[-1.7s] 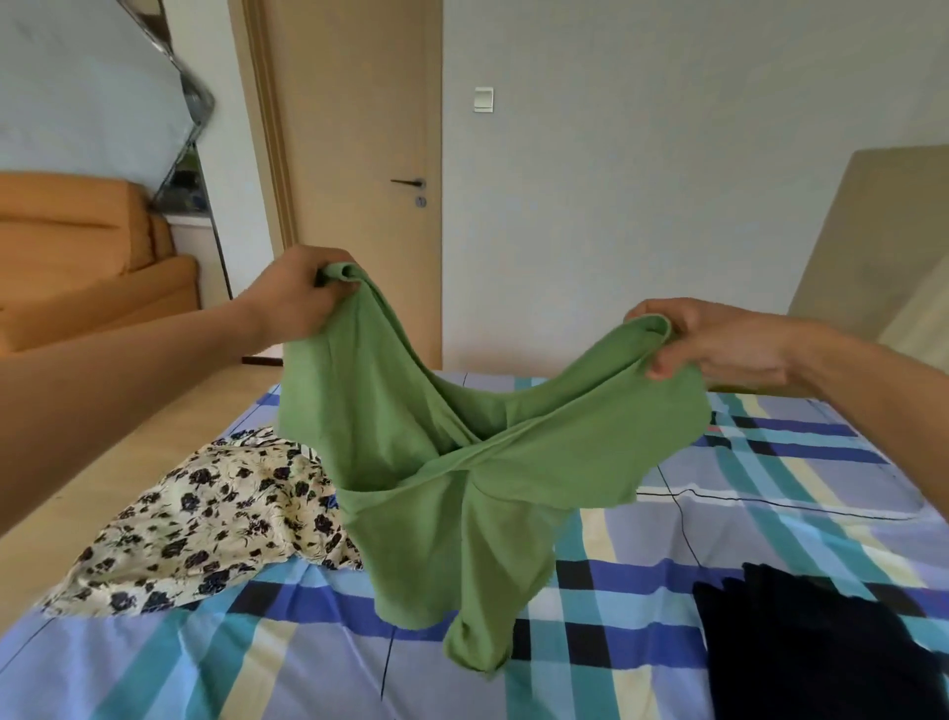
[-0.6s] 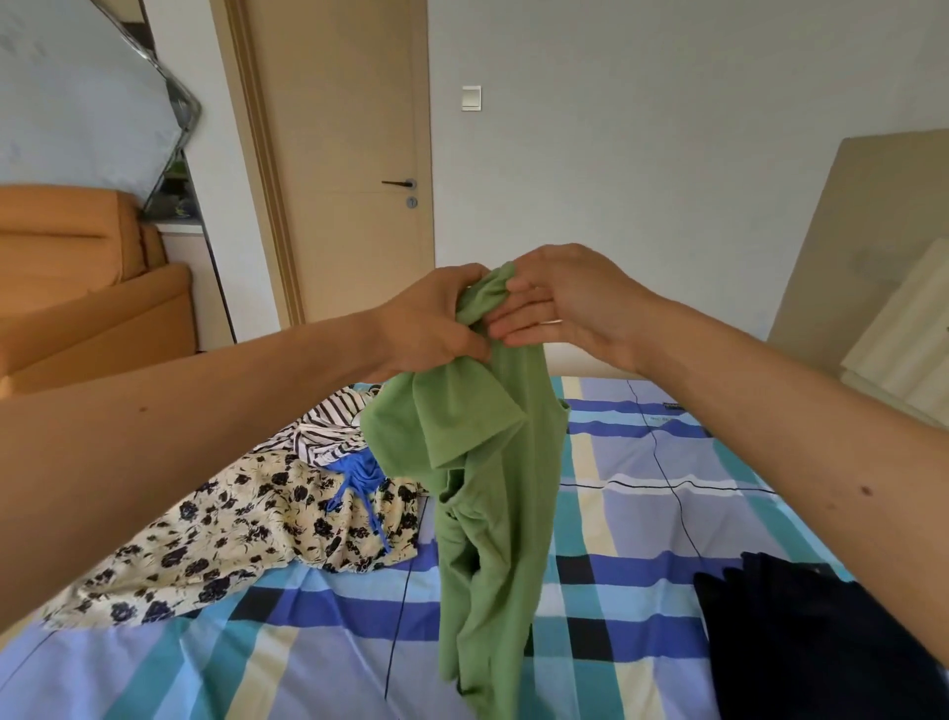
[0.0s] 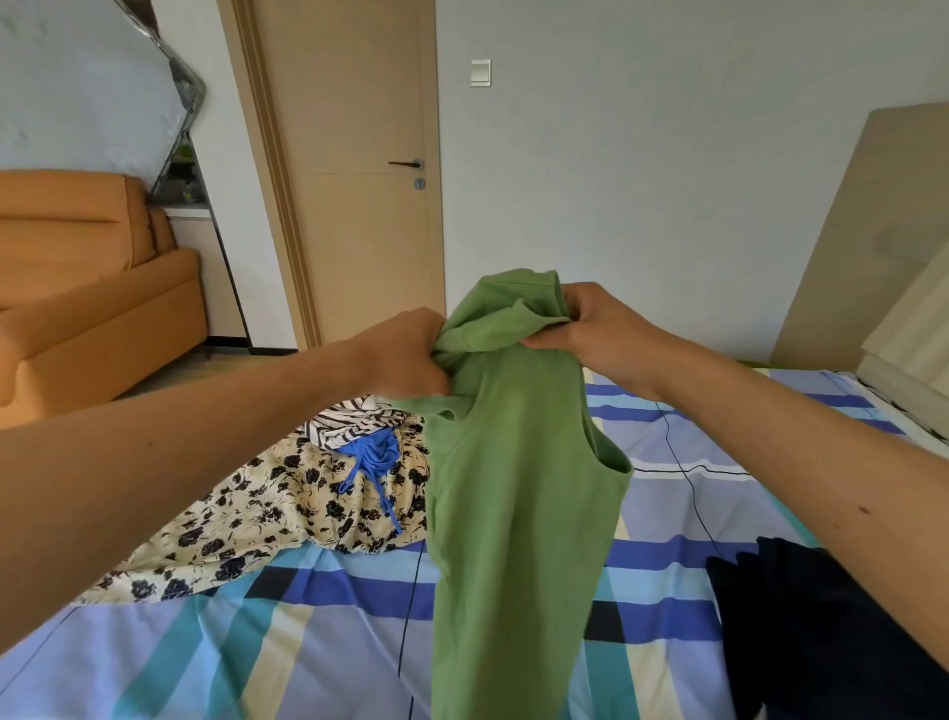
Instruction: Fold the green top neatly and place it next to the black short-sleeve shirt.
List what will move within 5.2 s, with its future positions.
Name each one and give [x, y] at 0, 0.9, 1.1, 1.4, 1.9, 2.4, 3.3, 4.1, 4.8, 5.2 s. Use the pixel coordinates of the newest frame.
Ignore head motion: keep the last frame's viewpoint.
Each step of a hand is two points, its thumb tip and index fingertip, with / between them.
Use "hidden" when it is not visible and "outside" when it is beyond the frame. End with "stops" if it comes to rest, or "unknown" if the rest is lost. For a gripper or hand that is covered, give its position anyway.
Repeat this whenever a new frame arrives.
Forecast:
green top: [519, 490] [518, 660] outside [526, 679] [524, 675] [525, 681] [523, 682] [569, 606] [867, 657] [838, 647]
left hand: [442, 383]/[445, 376] [425, 684]/[441, 703] outside [457, 609]/[466, 598] outside/[485, 705] outside [464, 703]/[439, 713] [531, 596]/[532, 586] [829, 663]/[808, 654] [904, 661]/[899, 587]
right hand: [513, 338]/[503, 324] outside outside [545, 611]/[539, 594] outside/[564, 701] outside outside [614, 582]/[603, 577] outside [938, 633]/[945, 585]

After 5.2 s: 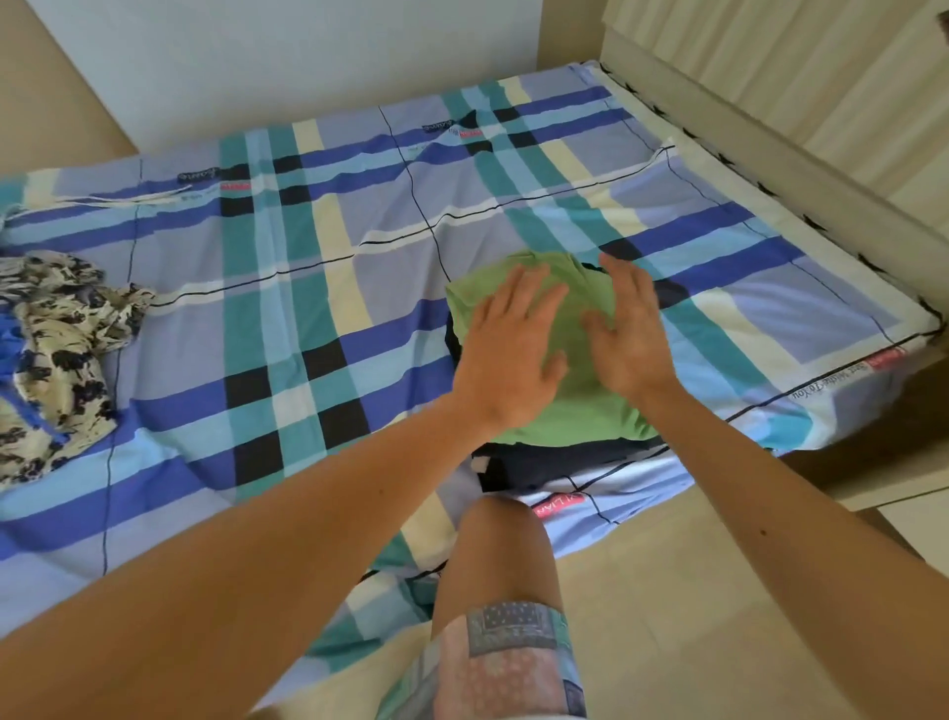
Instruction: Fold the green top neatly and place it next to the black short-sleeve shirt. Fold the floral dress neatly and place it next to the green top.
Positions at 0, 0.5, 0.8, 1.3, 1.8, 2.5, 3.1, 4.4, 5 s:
cream floral dress: [59, 356] [59, 356] [59, 356] [59, 356] [59, 356] outside outside [155, 485] [138, 505]
left hand: [561, 355]/[558, 283] [561, 420]/[523, 335] [557, 417]/[520, 336] [523, 412]/[504, 344] [162, 507]/[131, 470] outside outside outside [51, 542]/[86, 507]
right hand: [592, 314]/[604, 262] [555, 359]/[563, 322] [549, 356]/[559, 321] [553, 356]/[561, 323] [372, 391]/[379, 345] [33, 485]/outside outside [34, 363]/outside outside/[79, 452]

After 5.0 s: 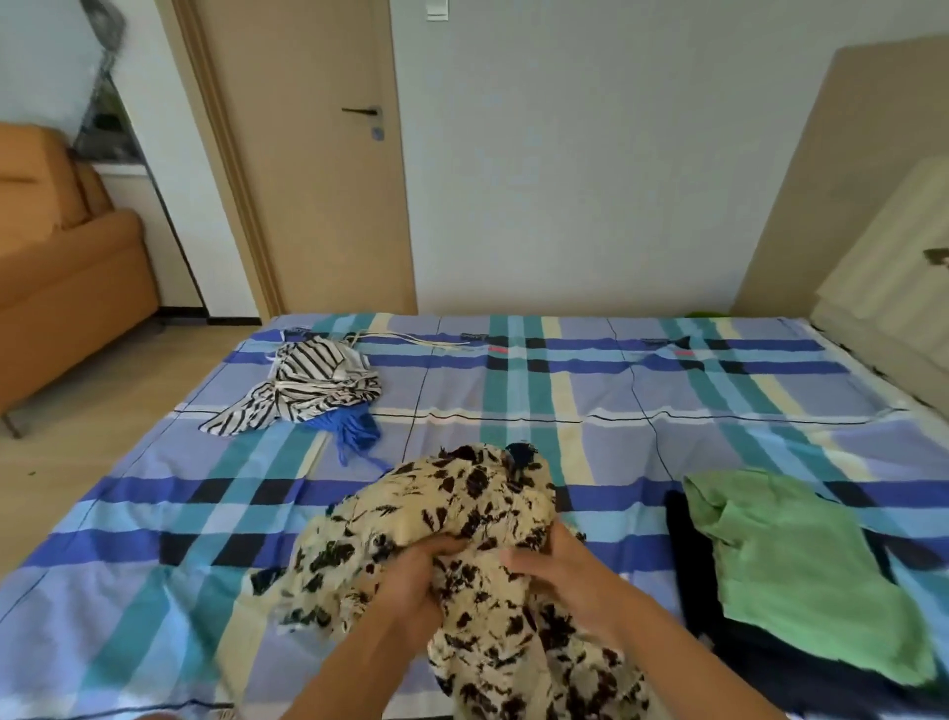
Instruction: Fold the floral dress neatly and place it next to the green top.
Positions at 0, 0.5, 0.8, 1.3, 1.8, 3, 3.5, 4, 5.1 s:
cream floral dress: [467, 557] [514, 537] [495, 531] [500, 503] [462, 517] [419, 622] [408, 613] [422, 599] [459, 591]
left hand: [467, 556]/[477, 542] [450, 521]/[454, 522] [465, 440]/[446, 404] [455, 368]/[447, 374] [374, 394]/[402, 368] [269, 526]/[326, 519] [315, 475]/[362, 468] [275, 441]/[307, 417] [416, 546]/[430, 543]
right hand: [489, 558]/[500, 505] [534, 448]/[548, 420] [517, 432]/[526, 405] [562, 372]/[602, 382] [606, 362]/[605, 356] [513, 604]/[503, 611] [359, 643]/[393, 585] [576, 576]/[568, 572] [550, 423]/[531, 415]

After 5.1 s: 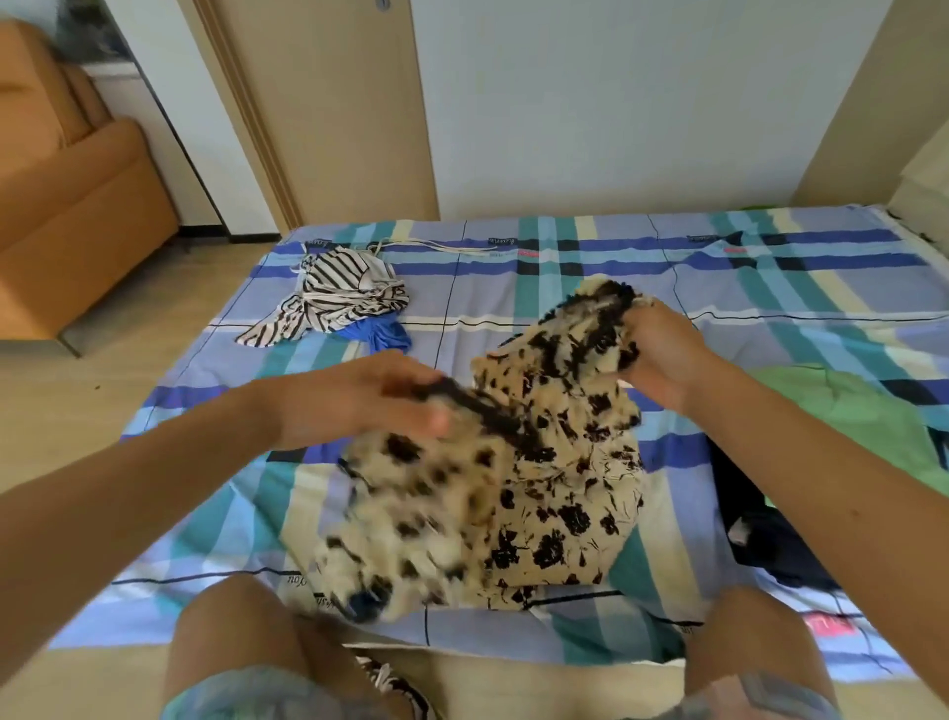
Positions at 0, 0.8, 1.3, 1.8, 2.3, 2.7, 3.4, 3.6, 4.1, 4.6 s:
cream floral dress: [504, 475] [501, 432] [535, 390] [551, 286] outside outside [483, 265] [504, 363] [496, 340] [497, 421]
left hand: [458, 432]/[472, 429] [521, 215]/[526, 202] [424, 294]/[399, 280] [349, 43]/outside unknown
right hand: [593, 313]/[572, 306] [528, 470]/[543, 426] [690, 256]/[677, 234] [687, 114]/[705, 34] unknown

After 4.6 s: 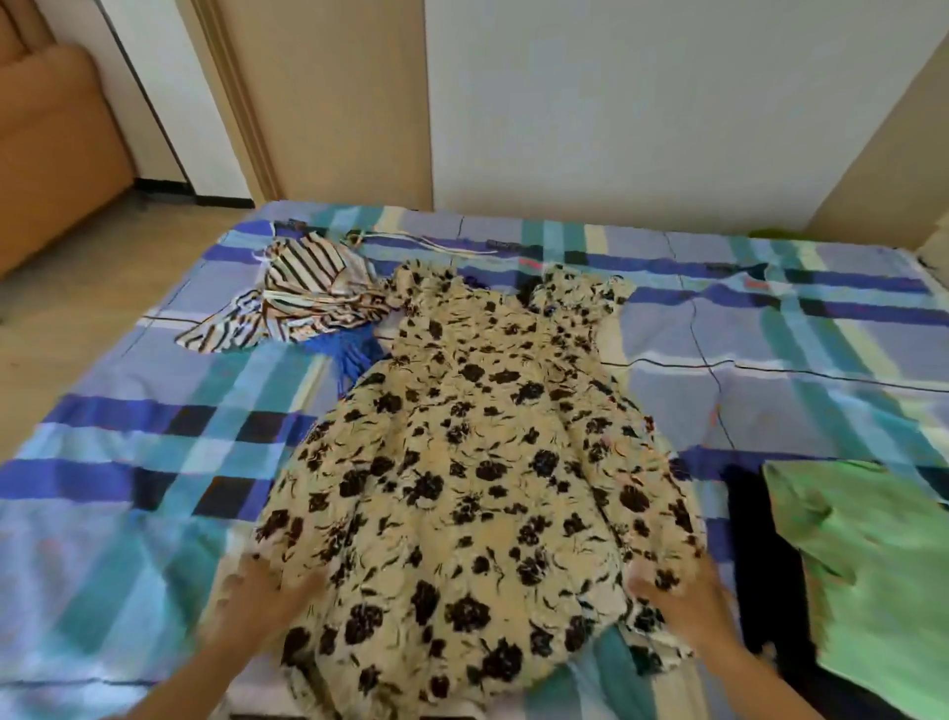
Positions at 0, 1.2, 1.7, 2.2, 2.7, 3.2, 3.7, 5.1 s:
cream floral dress: [482, 482] [465, 507] [484, 492] [484, 492] [484, 492] [488, 421] [499, 392] [461, 435]
left hand: [325, 572]/[257, 564] [229, 530]/[155, 491] [465, 523]/[444, 469] [491, 509]/[469, 463] [495, 507]/[468, 467] [491, 374]/[479, 346] [493, 375]/[481, 344] [486, 383]/[463, 395]
right hand: [623, 586]/[689, 564] [675, 564]/[735, 546] [537, 518]/[565, 468] [533, 495]/[553, 459] [527, 360]/[536, 356] [520, 359]/[532, 332] [540, 316]/[566, 260] [468, 348]/[467, 343]

